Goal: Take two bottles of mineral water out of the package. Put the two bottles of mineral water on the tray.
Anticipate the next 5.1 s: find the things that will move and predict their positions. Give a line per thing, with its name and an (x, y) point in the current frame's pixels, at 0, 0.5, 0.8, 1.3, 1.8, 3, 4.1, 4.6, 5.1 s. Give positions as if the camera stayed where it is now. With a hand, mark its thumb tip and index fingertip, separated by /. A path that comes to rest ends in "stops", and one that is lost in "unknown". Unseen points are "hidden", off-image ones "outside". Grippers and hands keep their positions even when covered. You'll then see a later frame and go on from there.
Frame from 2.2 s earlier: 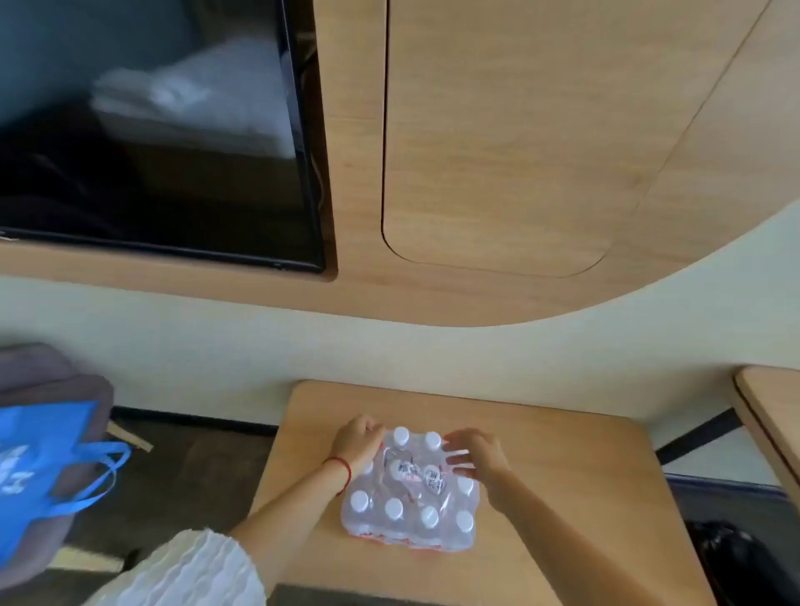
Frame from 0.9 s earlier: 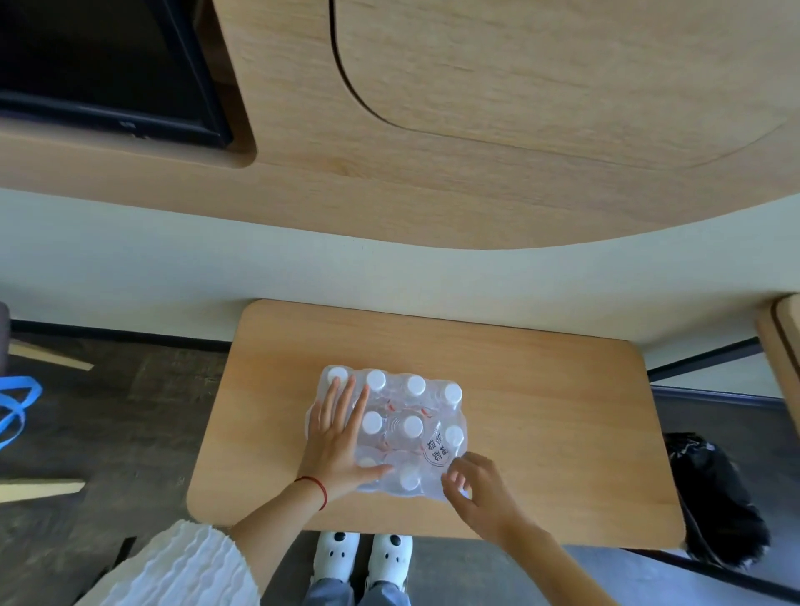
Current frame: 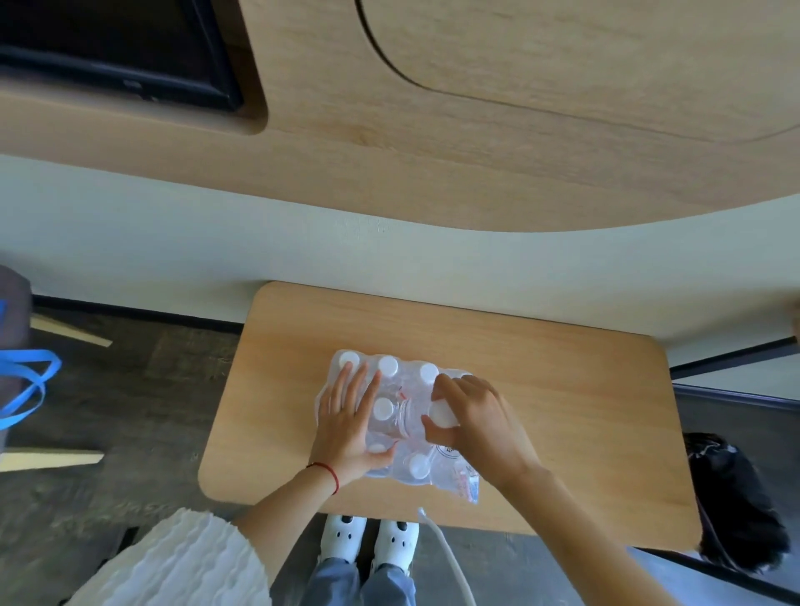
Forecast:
shrink-wrapped pack of water bottles: (398, 425) (410, 440) (410, 440) (410, 440) (410, 440) hidden hidden hidden hidden
clear water bottle with red label: (444, 431) (362, 399) (319, 384) (326, 391) (331, 381) outside outside outside outside
clear water bottle with red label: hidden hidden (415, 423) (410, 422) (517, 393) outside outside outside outside
left hand: (402, 446)/(378, 370) (395, 439)/(392, 376) (355, 423)/(349, 369) (357, 427)/(355, 378) (369, 439)/(375, 367) outside outside outside outside
right hand: (421, 417)/(438, 399) (366, 362)/(377, 334) (380, 432)/(384, 397) (377, 414)/(385, 387) (634, 334)/(591, 295) unknown

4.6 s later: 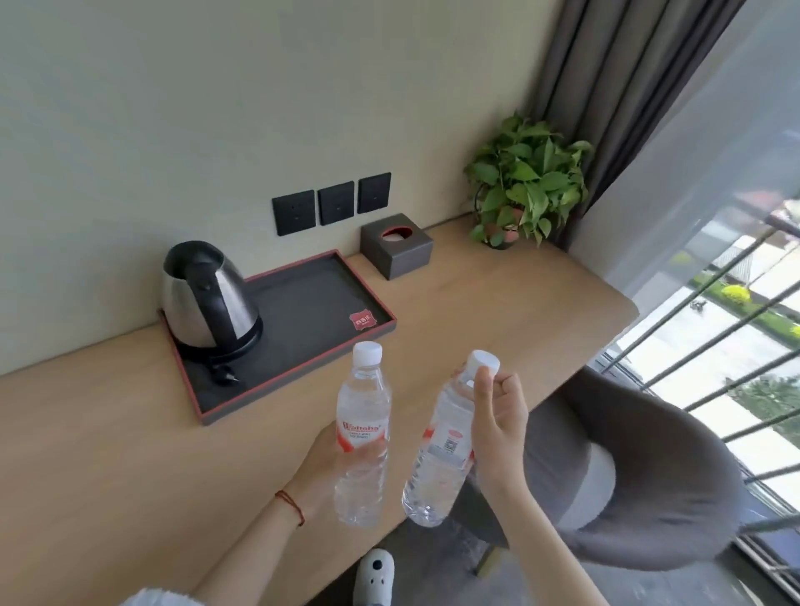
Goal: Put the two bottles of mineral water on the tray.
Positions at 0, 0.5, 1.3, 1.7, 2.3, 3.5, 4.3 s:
clear water bottle with red label: (362, 435) (357, 358) (364, 347) (370, 343) (370, 344) (312, 267) (281, 243)
clear water bottle with red label: (448, 440) (421, 332) (417, 320) (395, 298) (316, 231) stops
left hand: (388, 449)/(386, 436) (385, 364)/(367, 355) (398, 352)/(355, 323) (373, 325)/(368, 329) (373, 328)/(367, 330) (312, 232)/(293, 245) (278, 224)/(276, 207)
right hand: (479, 368)/(469, 387) (423, 302)/(426, 310) (407, 305)/(421, 297) (380, 268)/(395, 262) (303, 209)/(304, 203) (306, 206)/(300, 201) (305, 208)/(298, 203)

